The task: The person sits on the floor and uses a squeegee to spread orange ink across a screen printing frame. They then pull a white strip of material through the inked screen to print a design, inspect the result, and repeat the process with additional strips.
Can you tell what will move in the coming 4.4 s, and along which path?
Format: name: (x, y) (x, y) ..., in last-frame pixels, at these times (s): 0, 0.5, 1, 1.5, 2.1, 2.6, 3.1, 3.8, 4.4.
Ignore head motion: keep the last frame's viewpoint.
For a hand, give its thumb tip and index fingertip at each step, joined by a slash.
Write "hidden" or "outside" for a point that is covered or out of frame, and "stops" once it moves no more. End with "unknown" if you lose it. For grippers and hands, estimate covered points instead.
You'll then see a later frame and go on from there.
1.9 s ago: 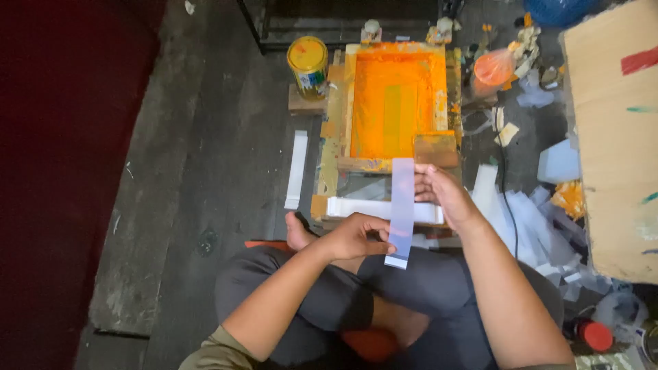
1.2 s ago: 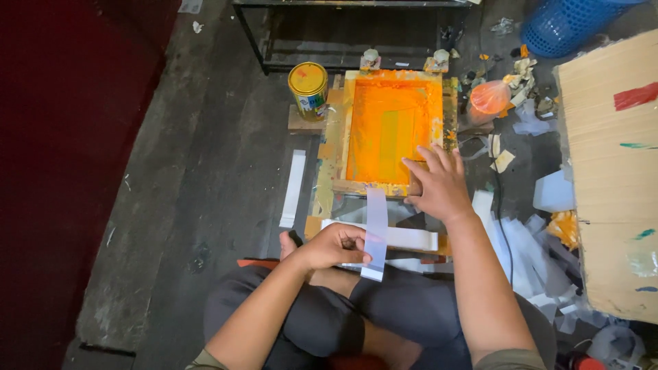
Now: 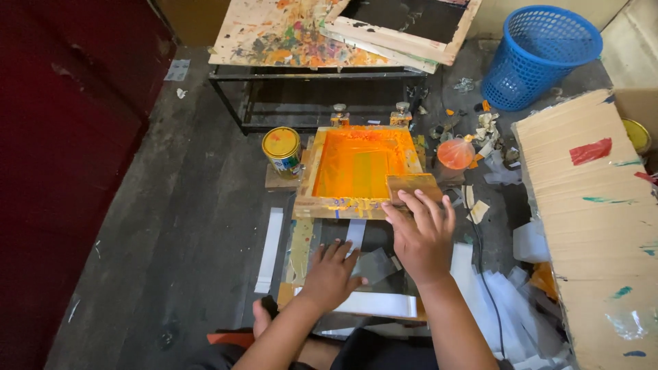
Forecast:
wooden screen printing frame with orange ink: (362, 169) (361, 168) (362, 170) (363, 180) (359, 197) stops
wooden squeegee: (413, 187) (411, 190) (412, 191) (406, 204) (395, 233) (390, 232) (354, 185) (353, 232) (348, 182)
left hand: (365, 280)/(357, 250) (372, 275)/(360, 243) (373, 277)/(364, 245) (363, 311)/(368, 277) (294, 248)/(298, 236) (291, 242)/(295, 231) (304, 239)/(303, 224) (314, 255)/(307, 233) (321, 247)/(306, 220)
right hand: (393, 214)/(386, 206) (392, 215)/(385, 209) (390, 217)/(385, 210) (384, 237)/(388, 217) (380, 264)/(378, 223) (394, 238)/(379, 232) (354, 195)/(347, 179) (354, 241)/(355, 236) (355, 192)/(349, 181)

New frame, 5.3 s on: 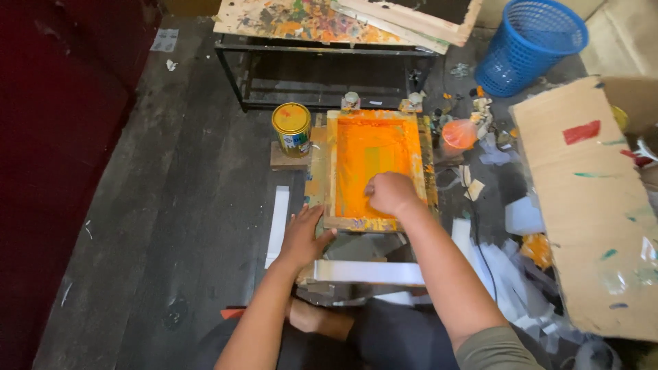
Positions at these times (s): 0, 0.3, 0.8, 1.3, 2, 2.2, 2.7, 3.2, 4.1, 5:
wooden squeegee: (370, 190) (363, 160) (366, 194) (373, 181) (369, 186) (367, 215) (367, 176) (366, 173) (367, 163) (365, 214)
right hand: (376, 197)/(371, 196) (369, 167)/(365, 164) (373, 207)/(364, 184) (380, 185)/(376, 184) (369, 197)/(366, 183) (363, 221)/(370, 221) (367, 178)/(373, 181) (368, 190)/(365, 165) (371, 168)/(368, 156) (374, 222)/(365, 212)

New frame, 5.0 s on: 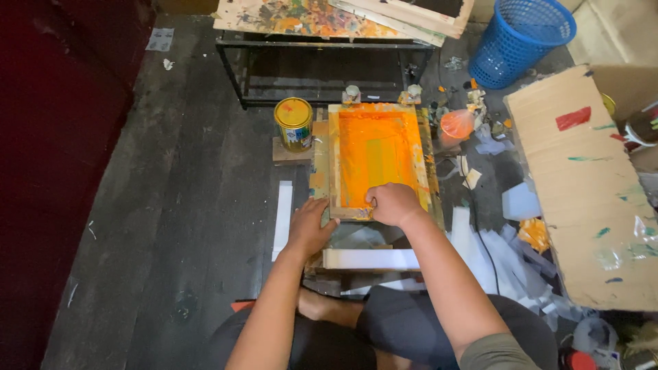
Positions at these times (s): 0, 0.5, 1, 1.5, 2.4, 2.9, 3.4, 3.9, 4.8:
wooden squeegee: (370, 202) (364, 154) (371, 197) (373, 185) (370, 193) (371, 183) (369, 166) (411, 216) (427, 197)
left hand: (337, 218)/(328, 202) (340, 212)/(328, 202) (337, 218)/(326, 203) (336, 220)/(327, 201) (341, 225)/(328, 203) (347, 222)/(327, 201) (349, 213)/(329, 192) (338, 232)/(330, 220) (326, 223)/(330, 223)
right hand: (379, 210)/(370, 201) (371, 163)/(361, 158) (373, 209)/(360, 194) (382, 194)/(374, 191) (377, 202)/(371, 196) (377, 192)/(374, 191) (374, 178)/(367, 165) (414, 219)/(401, 203) (402, 229)/(391, 198)

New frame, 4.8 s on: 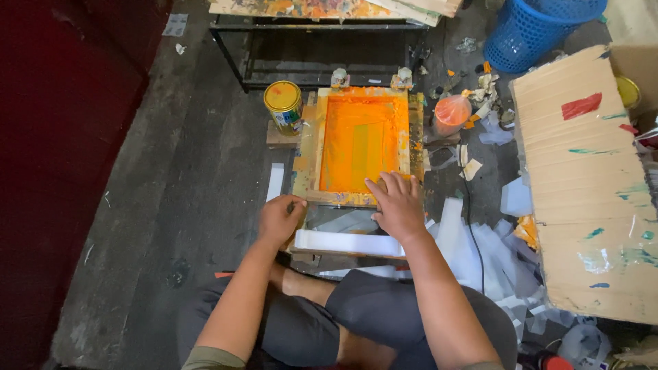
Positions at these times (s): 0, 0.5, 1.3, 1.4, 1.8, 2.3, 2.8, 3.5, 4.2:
translucent white strip: hidden (351, 200) (351, 193) (352, 194) (346, 205) (336, 205) (341, 194) (368, 214) (359, 206)
wooden screen printing frame with orange ink: (361, 146) (360, 139) (361, 131) (361, 133) (360, 137) (359, 145) stops
wooden squeegee: (395, 182) (396, 169) (408, 162) (409, 164) (398, 173) (388, 183) (376, 177) stops
left hand: (300, 202)/(304, 203) (325, 220)/(322, 219) (344, 215)/(346, 204) (342, 216)/(347, 206) (329, 221)/(335, 215) (299, 205)/(299, 202) (292, 195)/(296, 193) (325, 209)/(327, 207) (314, 202)/(315, 200)
right hand: (375, 214)/(365, 182) (371, 193)/(371, 179) (377, 183)/(383, 161) (377, 184)/(383, 162) (374, 190)/(385, 164) (377, 207)/(380, 174) (358, 218)/(357, 202) (338, 211)/(329, 206) (350, 203)/(342, 206)

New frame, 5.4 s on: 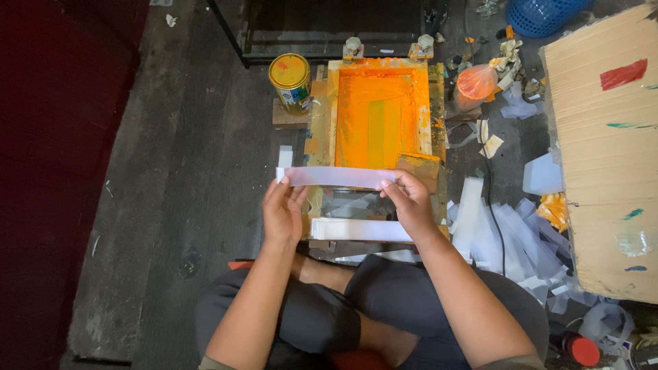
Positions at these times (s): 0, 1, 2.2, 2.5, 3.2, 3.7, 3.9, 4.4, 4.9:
translucent white strip: (339, 177) (317, 202) (350, 175) (358, 174) (365, 175) (395, 204) (409, 209) (396, 201) (345, 192)
left hand: (284, 177)/(289, 173) (355, 198)/(347, 190) (297, 179)/(299, 172) (297, 190)/(303, 168) (313, 192)/(308, 173) (341, 218)/(346, 192) (358, 234)/(364, 205) (337, 207)/(337, 194) (290, 180)/(291, 184)
right hand: (384, 182)/(380, 178) (360, 204)/(362, 194) (411, 176)/(401, 173) (424, 174)/(414, 169) (431, 175)/(423, 150) (371, 210)/(364, 185) (365, 216)/(356, 196) (374, 206)/(367, 190) (382, 196)/(376, 180)

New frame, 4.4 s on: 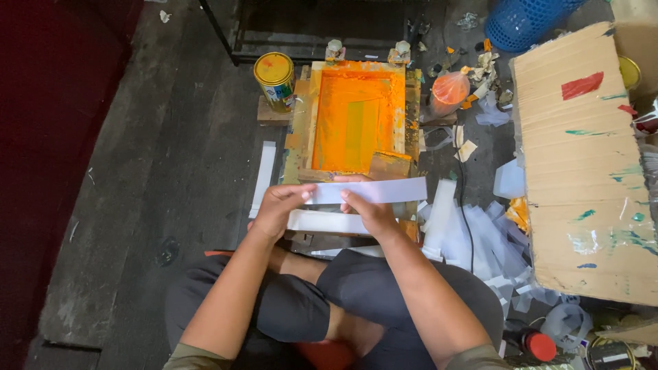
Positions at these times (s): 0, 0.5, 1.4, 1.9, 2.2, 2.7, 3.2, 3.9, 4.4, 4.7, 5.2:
translucent white strip: (365, 191) (317, 181) (299, 178) (296, 194) (293, 190) (302, 176) (326, 172) (329, 172) (321, 170) (309, 172) (259, 167)
left hand: (310, 195)/(311, 183) (266, 168)/(267, 171) (256, 188)/(296, 159) (322, 201)/(321, 196) (317, 188)/(314, 188) (285, 167)/(284, 173) (283, 163)/(295, 164) (285, 168)/(286, 167) (282, 166)/(281, 162) (266, 167)/(265, 157) (211, 184)/(214, 177)
right hand: (343, 194)/(338, 180) (351, 185)/(346, 170) (353, 182)/(346, 171) (328, 197)/(328, 188) (333, 194)/(333, 185) (358, 177)/(357, 168) (380, 170)/(380, 165) (381, 170)/(381, 164) (369, 176)/(371, 161) (359, 180)/(364, 159) (308, 152)/(311, 144)

